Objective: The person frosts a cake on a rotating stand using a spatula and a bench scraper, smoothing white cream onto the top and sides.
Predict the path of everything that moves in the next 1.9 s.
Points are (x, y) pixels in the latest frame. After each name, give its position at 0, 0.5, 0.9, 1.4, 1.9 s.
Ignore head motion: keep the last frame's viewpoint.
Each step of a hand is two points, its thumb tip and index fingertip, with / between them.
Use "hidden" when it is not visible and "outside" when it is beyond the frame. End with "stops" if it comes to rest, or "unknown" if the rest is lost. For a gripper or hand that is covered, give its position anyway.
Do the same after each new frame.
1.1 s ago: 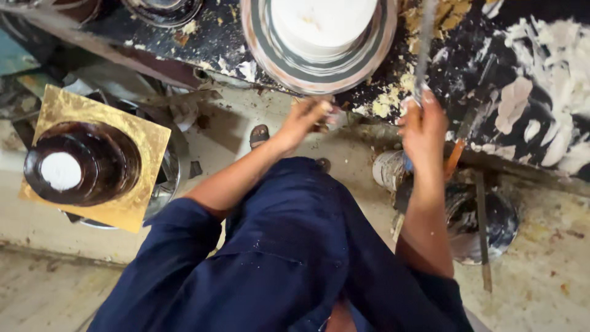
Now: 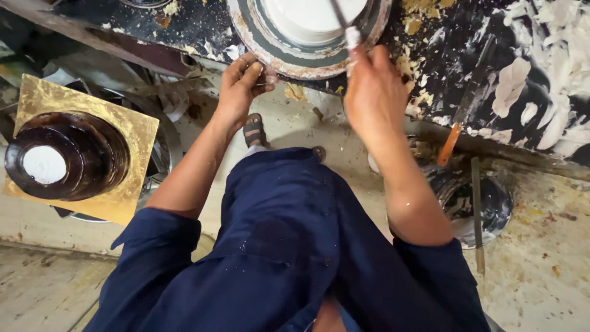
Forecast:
metal spatula with yellow-green handle: (348, 31) (395, 95) (401, 113) (376, 112) (328, 158)
left hand: (254, 63)/(261, 60) (367, 136)/(352, 141) (361, 155)/(354, 149) (351, 186)/(346, 160) (298, 139)/(307, 137)
right hand: (355, 70)/(358, 48) (443, 71)/(439, 82) (511, 115)/(513, 117) (370, 150)/(377, 131) (338, 191)/(337, 177)

